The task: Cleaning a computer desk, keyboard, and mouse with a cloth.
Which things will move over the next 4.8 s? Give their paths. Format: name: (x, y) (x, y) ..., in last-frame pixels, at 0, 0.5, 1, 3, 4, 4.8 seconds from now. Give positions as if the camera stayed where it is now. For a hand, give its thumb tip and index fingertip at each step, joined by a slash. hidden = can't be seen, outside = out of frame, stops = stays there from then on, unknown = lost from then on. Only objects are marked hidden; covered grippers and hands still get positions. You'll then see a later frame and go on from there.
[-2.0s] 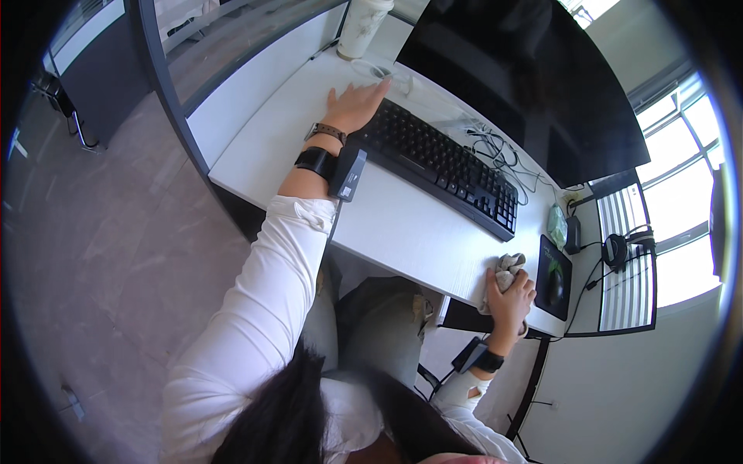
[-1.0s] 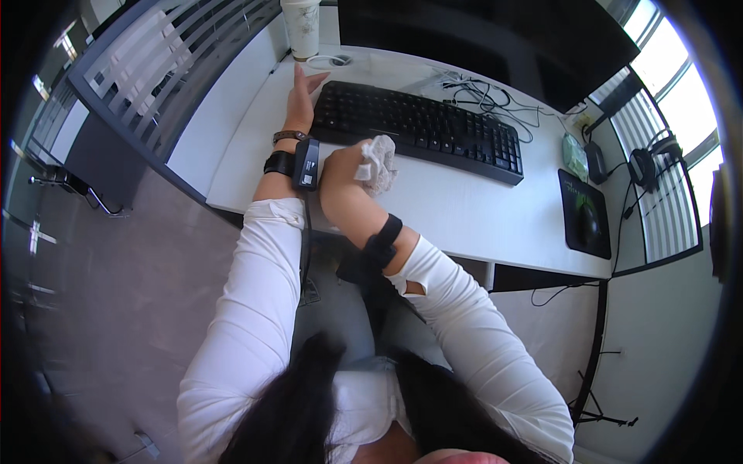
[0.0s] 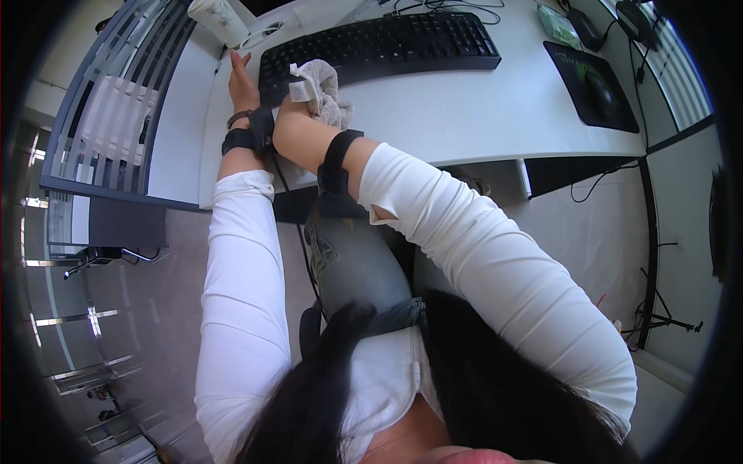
grey-beige cleaning cloth: (323, 93) (323, 88) (335, 93) (509, 131) (361, 185) (338, 195)
left hand: (230, 52)/(248, 54) (228, 52)/(238, 57) (214, 60)/(238, 75) (224, 60)/(243, 87) (231, 57)/(247, 84) (235, 53)/(248, 79)
right hand: (306, 158)/(300, 145) (305, 160)/(289, 144) (310, 141)/(310, 125) (543, 102)/(520, 96) (344, 176)/(353, 171) (314, 185)/(319, 181)

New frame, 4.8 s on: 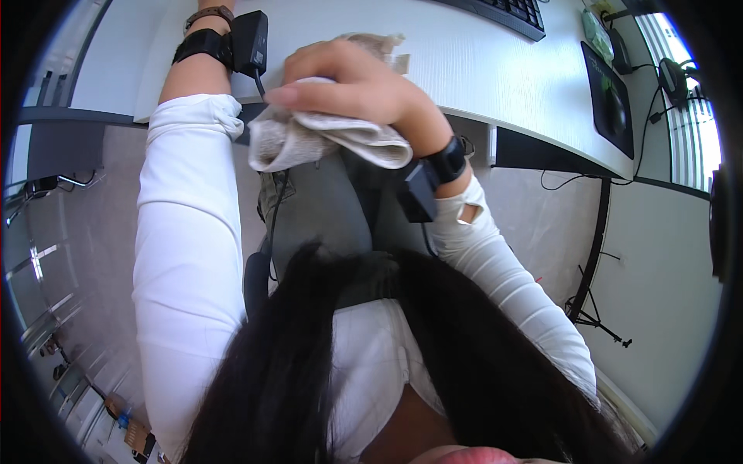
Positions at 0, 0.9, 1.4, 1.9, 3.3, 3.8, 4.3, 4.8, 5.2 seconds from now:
grey-beige cleaning cloth: (325, 122) (556, 83) (364, 98) (567, 98) (299, 48) (594, 111) (586, 100) (458, 34) (393, 24)
right hand: (298, 103)/(301, 99) (564, 77)/(573, 64) (386, 125)/(377, 56) (592, 105)/(606, 101) (299, 95)/(303, 88) (574, 114)/(584, 119) (570, 97)/(583, 116) (427, 52)/(458, 61) (303, 77)/(348, 46)

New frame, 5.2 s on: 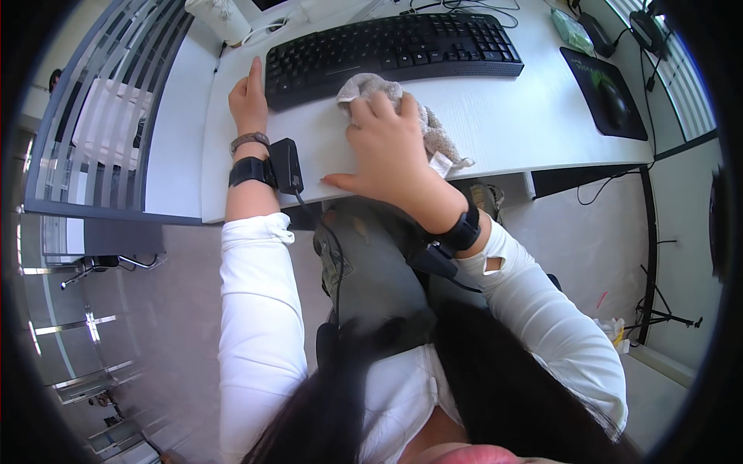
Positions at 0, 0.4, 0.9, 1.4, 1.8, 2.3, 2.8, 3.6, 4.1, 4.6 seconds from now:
grey-beige cleaning cloth: (395, 110) (407, 123) (407, 125) (414, 124) (410, 122) (408, 119) (408, 119) (409, 117) (474, 91) (595, 114)
black keyboard: (392, 53) (392, 53) (392, 53) (393, 50) (401, 52) (413, 53) (433, 57) (446, 57) stops
left hand: (258, 59)/(259, 95) (252, 62)/(249, 80) (266, 64)/(246, 63) (268, 64)/(254, 66) (281, 62)/(264, 66) (301, 68)/(279, 58) (325, 76)/(301, 52) (299, 60)/(297, 47) (264, 64)/(280, 76) (253, 68)/(272, 86)
right hand: (336, 174)/(365, 139) (367, 185)/(384, 157) (371, 189)/(387, 165) (370, 182)/(383, 159) (368, 179)/(384, 156) (366, 174)/(385, 157) (366, 174)/(386, 155) (367, 164)/(386, 149) (470, 119)/(479, 113) (581, 124)/(589, 126)

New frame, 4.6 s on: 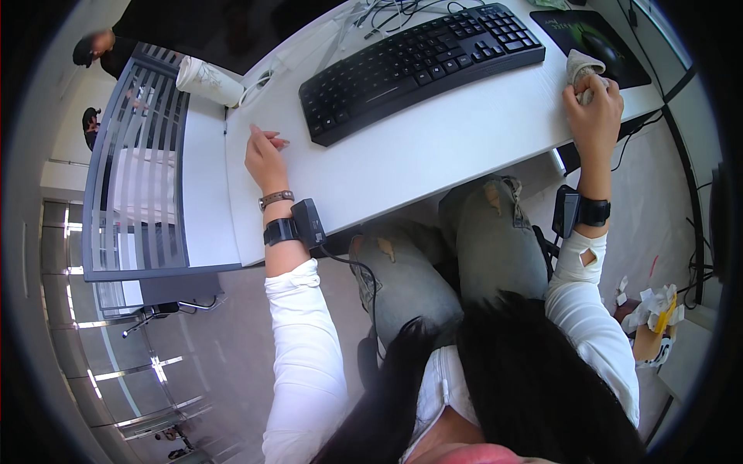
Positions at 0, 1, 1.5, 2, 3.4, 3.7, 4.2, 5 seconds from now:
grey-beige cleaning cloth: (584, 72) (499, 80) (325, 160) (317, 166) (562, 68) (546, 63) (383, 115) (330, 161)
left hand: (252, 127)/(275, 136) (286, 110)/(293, 135) (265, 121)/(284, 129) (270, 120)/(286, 133) (273, 119)/(284, 131) stops
right hand: (573, 88)/(583, 87) (479, 93)/(491, 89) (325, 202)/(323, 190) (320, 205)/(320, 197) (549, 75)/(556, 72) (528, 71)/(536, 68) (372, 149)/(383, 138) (339, 200)/(339, 195)

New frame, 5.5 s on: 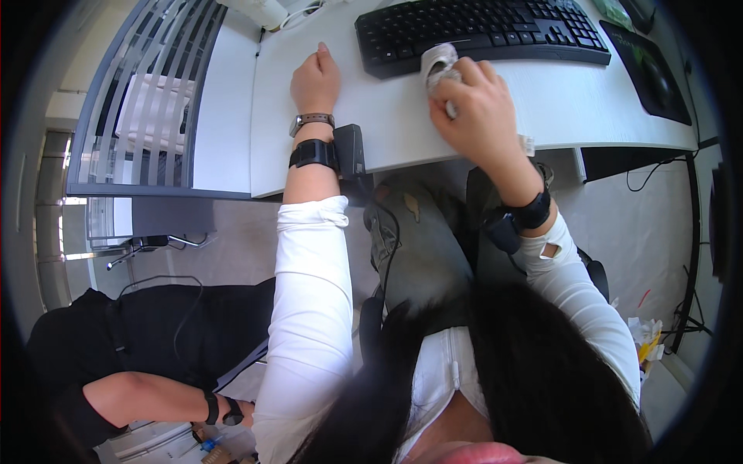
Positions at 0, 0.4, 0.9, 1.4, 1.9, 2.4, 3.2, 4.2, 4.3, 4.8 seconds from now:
grey-beige cleaning cloth: (443, 72) (537, 52) (613, 68) (608, 60) (453, 53) (358, 71) (575, 58) (613, 54) (608, 51) (459, 39)
right hand: (442, 103)/(444, 102) (528, 67)/(534, 69) (603, 65)/(610, 67) (594, 62)/(603, 64) (454, 80)/(458, 76) (366, 99)/(361, 93) (578, 49)/(584, 47) (603, 56)/(611, 57) (597, 55)/(604, 55) (449, 67)/(453, 61)

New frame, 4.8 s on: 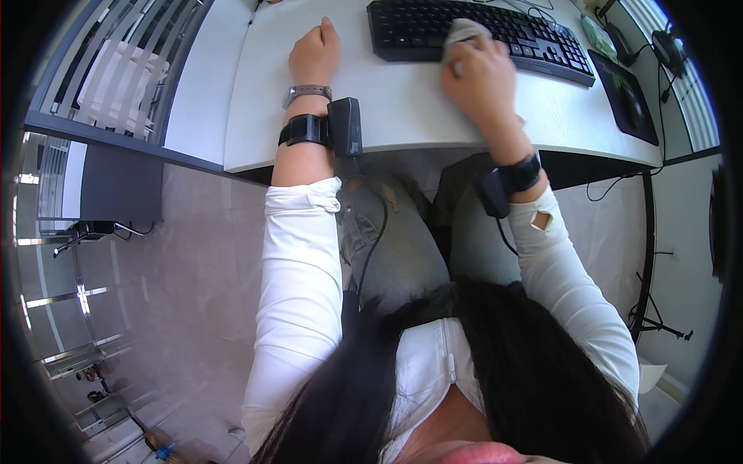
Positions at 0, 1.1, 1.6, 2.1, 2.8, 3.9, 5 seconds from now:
grey-beige cleaning cloth: (464, 42) (435, 60) (571, 71) (583, 72) (398, 42) (500, 55) (563, 72)
left hand: (326, 22)/(331, 41) (307, 26)/(317, 50) (306, 25)/(315, 51) (309, 25)/(320, 49) (305, 20)/(324, 42) (292, 24)/(312, 46) (302, 23)/(319, 44)
right hand: (450, 66)/(454, 61) (439, 90)/(436, 84) (564, 80)/(569, 78) (571, 79)/(574, 77) (396, 83)/(392, 72) (495, 73)/(501, 73) (552, 74)/(555, 69)

